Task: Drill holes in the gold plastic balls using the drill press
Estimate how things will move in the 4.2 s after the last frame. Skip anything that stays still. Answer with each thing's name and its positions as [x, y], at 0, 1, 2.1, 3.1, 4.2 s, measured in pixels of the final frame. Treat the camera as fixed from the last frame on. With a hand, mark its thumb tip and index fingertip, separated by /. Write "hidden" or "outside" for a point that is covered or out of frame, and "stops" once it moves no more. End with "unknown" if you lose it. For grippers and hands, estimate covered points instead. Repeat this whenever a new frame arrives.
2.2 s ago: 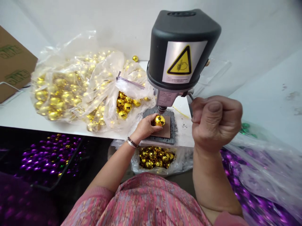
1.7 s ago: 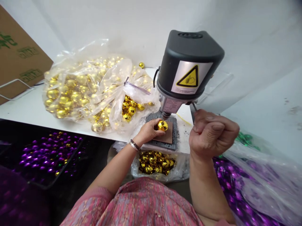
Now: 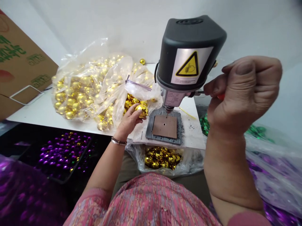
drill press lever with red handle: [212, 95] [211, 74] [217, 91] [198, 102] [211, 95]
gold plastic ball: [141, 111] [161, 119] [166, 122] [167, 122] [163, 130]
left hand: [142, 110]/[142, 106] [164, 124]/[163, 115] [167, 129]/[168, 116] [168, 128]/[168, 119] [161, 138]/[166, 123]
right hand: [244, 64]/[225, 71] [239, 13]/[236, 31] [250, 57]/[230, 63] [225, 111]/[205, 117] [241, 63]/[225, 72]

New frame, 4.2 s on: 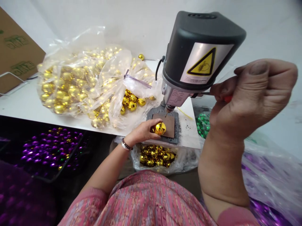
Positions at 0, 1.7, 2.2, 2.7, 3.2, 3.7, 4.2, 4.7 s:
drill press lever with red handle: [219, 97] [217, 77] [221, 76] [211, 98] [207, 101] [203, 101] [224, 96] [220, 98]
gold plastic ball: hidden [159, 118] [164, 121] [164, 120] [164, 120] [164, 120] [163, 123] [153, 147]
left hand: [159, 137]/[164, 122] [163, 124]/[160, 114] [164, 127]/[164, 114] [164, 127]/[165, 115] [164, 127]/[164, 115] [165, 127]/[165, 115] [163, 130]/[164, 116] [149, 129]/[151, 119]
right hand: [258, 65]/[238, 73] [253, 14]/[253, 36] [254, 19]/[246, 37] [236, 95]/[218, 95] [227, 112]/[212, 109] [219, 120]/[208, 117] [278, 61]/[240, 74] [263, 67]/[242, 74]

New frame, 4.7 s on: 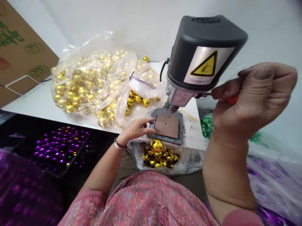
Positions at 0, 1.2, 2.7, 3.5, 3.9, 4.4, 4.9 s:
drill press lever with red handle: [224, 98] [231, 74] [215, 80] [236, 80] [217, 102] [209, 101] [207, 104]
gold plastic ball: hidden [154, 117] [168, 121] stops
left hand: [153, 129]/[155, 119] [153, 118]/[154, 110] [170, 125]/[170, 115] [170, 127]/[169, 115] [170, 127]/[171, 116] stops
right hand: [265, 67]/[245, 74] [263, 19]/[260, 38] [260, 16]/[252, 26] [269, 39]/[251, 56] [245, 89]/[228, 88] [231, 105]/[219, 102] [224, 117]/[217, 111]

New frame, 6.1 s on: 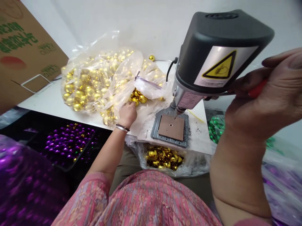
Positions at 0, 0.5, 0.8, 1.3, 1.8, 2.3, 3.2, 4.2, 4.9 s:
drill press lever with red handle: [248, 92] [249, 96] [247, 98] [250, 93] [234, 80] [235, 79] [228, 103] [214, 106] [247, 95]
gold plastic ball: hidden [140, 113] [146, 113] [161, 114] [168, 119] [171, 121] [173, 122] [173, 122] [169, 129]
left hand: [134, 108]/[137, 106] [140, 109]/[139, 106] unknown
right hand: outside/[268, 63] outside/[269, 67] outside/[262, 75] outside/[260, 68] [288, 10]/[275, 32] outside/[280, 31] [254, 100]/[236, 95] [228, 124]/[219, 118] [293, 60]/[268, 66]

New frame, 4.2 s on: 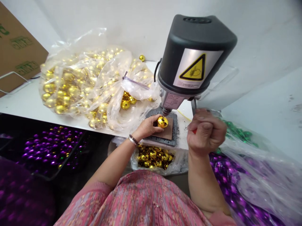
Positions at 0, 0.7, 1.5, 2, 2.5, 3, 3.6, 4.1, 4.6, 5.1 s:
drill press lever with red handle: [194, 107] [219, 97] [219, 98] [222, 91] [221, 81] [220, 73] [207, 105] [203, 105] [197, 105] [221, 93]
gold plastic ball: [162, 122] [158, 129] hidden hidden hidden hidden hidden hidden hidden hidden
gold plastic ball: hidden hidden hidden [152, 118] [156, 121] [162, 122] stops
left hand: [163, 130]/[164, 117] [156, 136]/[160, 124] [131, 106]/[127, 102] [153, 117]/[153, 115] [159, 124]/[156, 116] [162, 128]/[163, 116] [163, 128]/[163, 118] [163, 129]/[163, 119] [163, 128]/[164, 119] [162, 130]/[163, 117]
right hand: [206, 123]/[199, 118] [253, 66]/[234, 70] [252, 74]/[231, 69] [256, 56]/[234, 68] unknown

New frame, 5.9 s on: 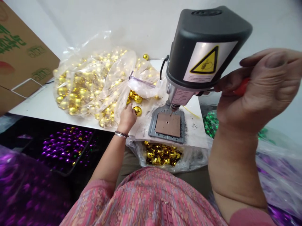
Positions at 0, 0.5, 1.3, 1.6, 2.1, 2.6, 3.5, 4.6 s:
drill press lever with red handle: [233, 90] [233, 89] [232, 65] [232, 65] [238, 70] [219, 100] [207, 101] [229, 93]
gold plastic ball: [137, 110] [142, 109] [164, 117] [167, 118] [170, 119] [171, 119] [170, 119] hidden
left hand: [135, 109]/[135, 104] [145, 110]/[142, 103] [167, 118]/[162, 112] [169, 122]/[165, 113] [169, 125]/[170, 113] [171, 126]/[171, 116] [171, 126]/[171, 116] [134, 112]/[134, 108]
right hand: [272, 56]/[250, 56] [277, 59]/[241, 67] [267, 4]/[258, 26] [268, 5]/[258, 29] [276, 17]/[254, 34] [238, 95]/[224, 89] [219, 118]/[212, 112] [277, 64]/[249, 69]

